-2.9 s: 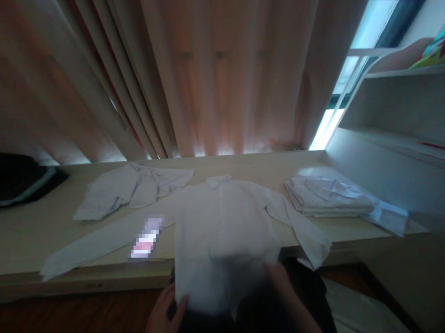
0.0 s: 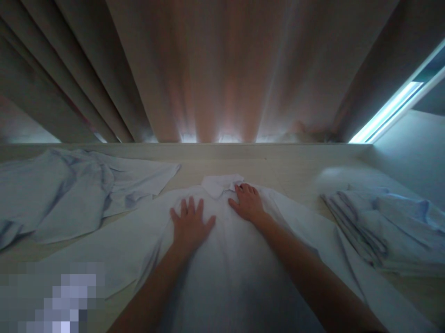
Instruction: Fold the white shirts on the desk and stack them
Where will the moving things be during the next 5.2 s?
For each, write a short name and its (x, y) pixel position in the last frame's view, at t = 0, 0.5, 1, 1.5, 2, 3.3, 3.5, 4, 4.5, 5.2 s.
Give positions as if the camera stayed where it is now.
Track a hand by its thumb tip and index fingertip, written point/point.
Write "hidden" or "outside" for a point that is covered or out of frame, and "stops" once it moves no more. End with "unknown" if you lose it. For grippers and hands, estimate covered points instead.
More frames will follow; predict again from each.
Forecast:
white long-sleeved shirt: (228, 264) (228, 253) (228, 249) (228, 247) (227, 247) (228, 249) (227, 253) (229, 261) (230, 278) (231, 275)
left hand: (213, 218)/(202, 201) (220, 176)/(217, 181) (210, 180)/(209, 181) (206, 181)/(207, 178) (202, 179)/(203, 179) (204, 178)/(205, 174) (213, 195)/(211, 192) (220, 206)/(212, 193) (191, 273)/(182, 246) unknown
right hand: (230, 200)/(235, 186) (249, 170)/(245, 170) (236, 177)/(233, 175) (242, 179)/(236, 177) (244, 177)/(241, 177) (237, 173)/(238, 169) (232, 188)/(232, 184) (230, 202)/(235, 187) (306, 259)/(306, 236) outside/(426, 315)

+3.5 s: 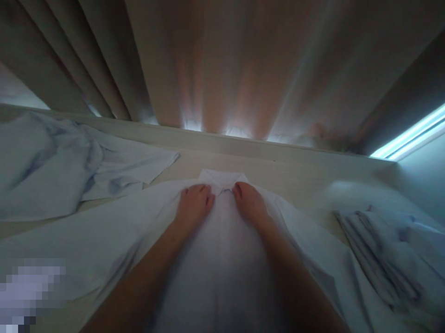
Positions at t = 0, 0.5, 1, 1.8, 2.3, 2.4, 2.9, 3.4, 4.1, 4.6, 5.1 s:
white long-sleeved shirt: (219, 264) (219, 278) (220, 318) (222, 303) (215, 295) (213, 293) (211, 284) (211, 285) (214, 287) (211, 283) (209, 279)
left hand: (212, 195)/(210, 190) (218, 209)/(211, 192) (172, 292)/(166, 253) unknown
right hand: (235, 190)/(235, 186) (230, 206)/(238, 189) (315, 292)/(316, 262) outside unknown

